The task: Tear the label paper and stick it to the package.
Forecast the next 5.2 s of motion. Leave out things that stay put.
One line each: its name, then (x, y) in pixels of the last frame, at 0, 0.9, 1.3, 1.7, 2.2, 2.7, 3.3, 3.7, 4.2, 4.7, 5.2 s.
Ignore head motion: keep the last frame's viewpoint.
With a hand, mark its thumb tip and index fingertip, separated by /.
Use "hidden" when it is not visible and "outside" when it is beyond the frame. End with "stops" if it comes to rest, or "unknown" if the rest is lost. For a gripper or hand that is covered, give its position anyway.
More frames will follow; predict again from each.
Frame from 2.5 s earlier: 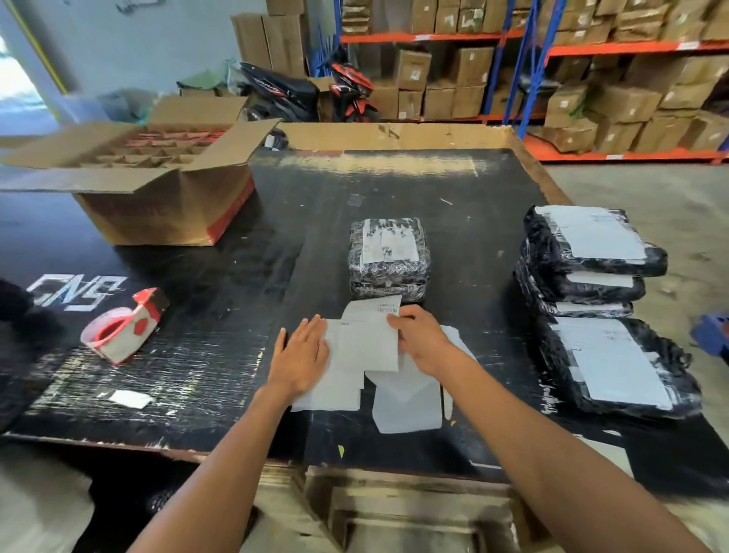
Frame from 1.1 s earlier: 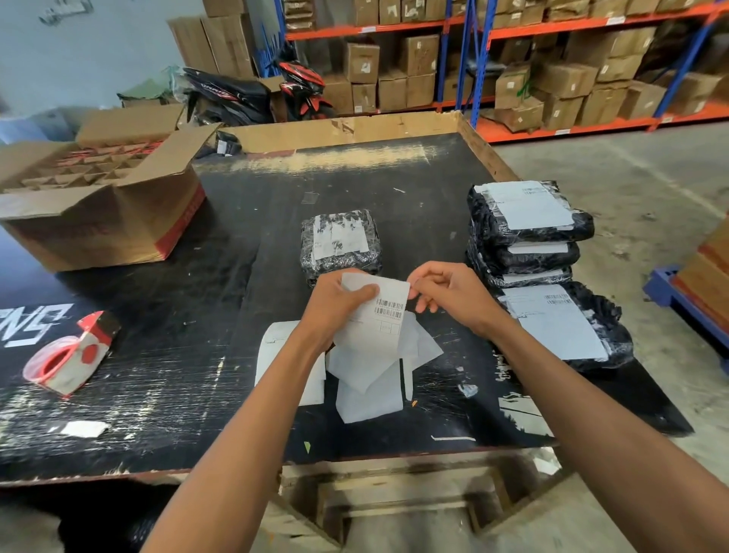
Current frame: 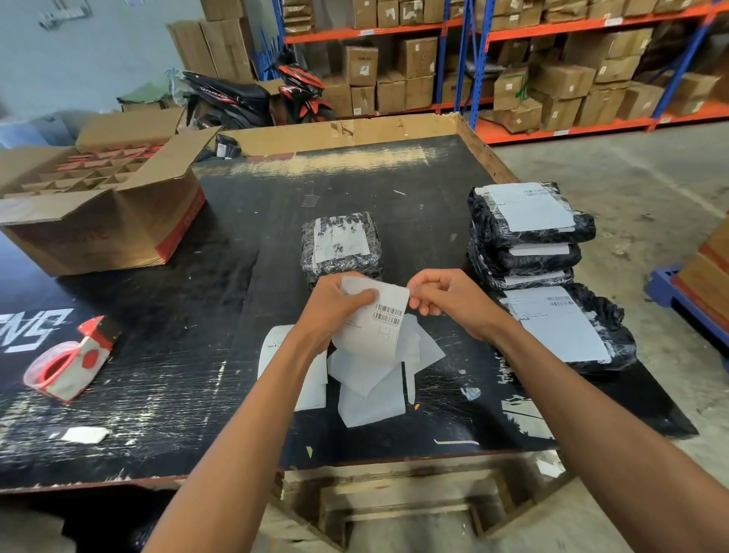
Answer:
white shipping label with barcodes: (374, 320) (414, 302) (395, 266) (371, 249) (292, 266) (370, 246) (429, 231) (366, 225) (337, 223) (339, 224) (338, 231)
translucent label backing sheet: hidden (429, 316) (421, 298) (424, 267) (438, 265) (381, 351) stops
left hand: (375, 294)/(378, 289) (393, 269)/(389, 268) (382, 265)/(380, 259) (340, 257)/(337, 247) (270, 236)/(269, 235) (334, 222)/(331, 215) (354, 204)/(361, 203) (341, 235)/(342, 236) (320, 235)/(319, 234) (330, 250)/(322, 232) (330, 247)/(335, 233)
right hand: (412, 293)/(405, 298) (398, 271)/(391, 277) (416, 262)/(410, 266) (454, 265)/(456, 265) (456, 272)/(454, 273) (427, 291)/(418, 281) (449, 243)/(451, 239) (389, 239)/(387, 230) (358, 248)/(359, 229) (356, 249)/(375, 212) (359, 243)/(350, 245)

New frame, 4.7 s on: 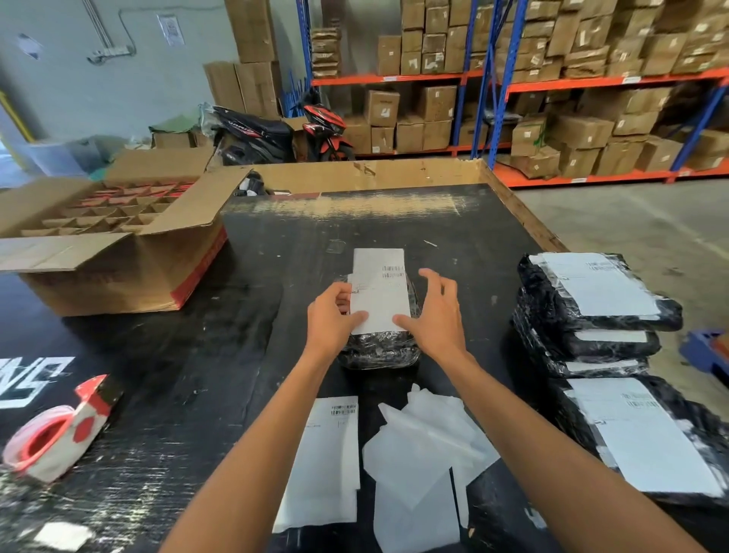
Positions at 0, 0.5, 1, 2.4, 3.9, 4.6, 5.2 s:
white shipping label with barcodes: (379, 290) (378, 298) (380, 302) (486, 345) (676, 410) stops
black plastic-wrapped package: (380, 323) (380, 323) (380, 323) (482, 356) (665, 417) stops
white shipping label with barcodes: (323, 461) (323, 461) (323, 461) (323, 461) (323, 461) (356, 432) (418, 417)
left hand: (365, 316)/(357, 294) (364, 311)/(371, 297) (368, 284)/(366, 268) (386, 332)/(385, 313) (325, 423)/(332, 404) (313, 443)/(306, 412) (405, 393)/(405, 381)
right hand: (395, 317)/(417, 276) (399, 310)/(387, 311) (388, 283)/(394, 266) (514, 312)/(509, 350) (406, 417)/(403, 422) (367, 407)/(383, 416) (436, 375)/(430, 361)

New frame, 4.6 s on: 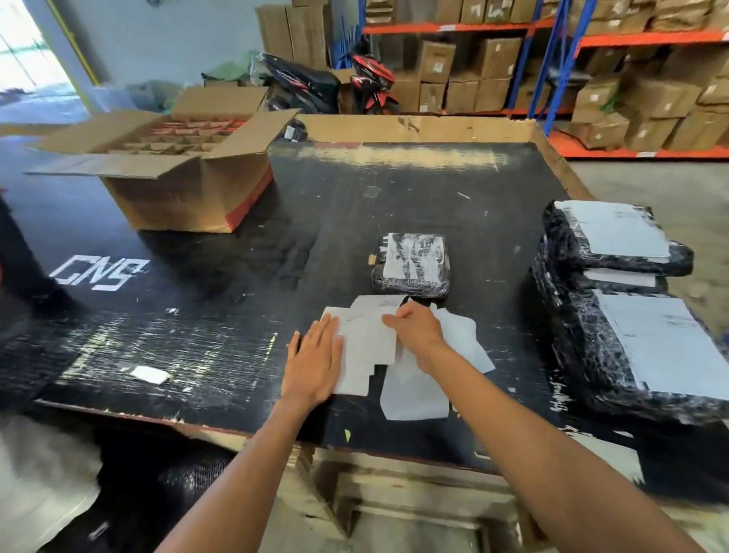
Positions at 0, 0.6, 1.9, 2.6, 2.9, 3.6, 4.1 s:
white shipping label with barcodes: (374, 330) (424, 313) (427, 330) (450, 310) (473, 288) (482, 301) (453, 265)
translucent label backing sheet: hidden hidden hidden hidden hidden (496, 325) (493, 280)
left hand: (338, 337)/(333, 317) (418, 297)/(419, 289) (447, 297)/(442, 295) (464, 287)/(447, 267) (477, 259)/(477, 264) (464, 264)/(470, 273) (420, 264)/(426, 261)
right hand: (385, 316)/(398, 322) (446, 287)/(443, 276) (486, 291)/(479, 296) (486, 286)/(483, 292) (487, 269)/(482, 277) (484, 271)/(478, 276) (516, 274)/(512, 267)

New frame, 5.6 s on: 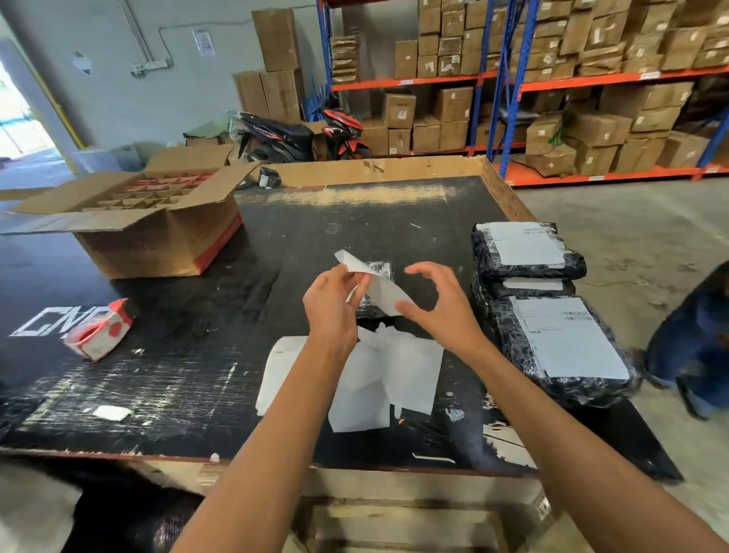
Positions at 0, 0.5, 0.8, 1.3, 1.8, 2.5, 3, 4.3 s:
white shipping label with barcodes: (376, 284) (402, 266) (369, 265) (360, 272) (360, 272) (365, 283) (373, 288) (556, 299)
black plastic-wrapped package: (374, 294) (374, 294) (374, 294) (374, 294) (374, 294) (374, 294) (371, 290) (559, 310)
left hand: (350, 273)/(352, 272) (350, 281)/(354, 278) (350, 277)/(350, 273) (343, 281)/(342, 277) (352, 293)/(343, 266) (356, 274)/(360, 262) (354, 271)/(351, 261) (391, 323)/(383, 304)
right hand: (400, 303)/(404, 277) (424, 271)/(426, 270) (385, 274)/(386, 267) (374, 290)/(377, 276) (368, 295)/(386, 269) (374, 276)/(375, 266) (380, 267)/(391, 285) (570, 270)/(563, 288)

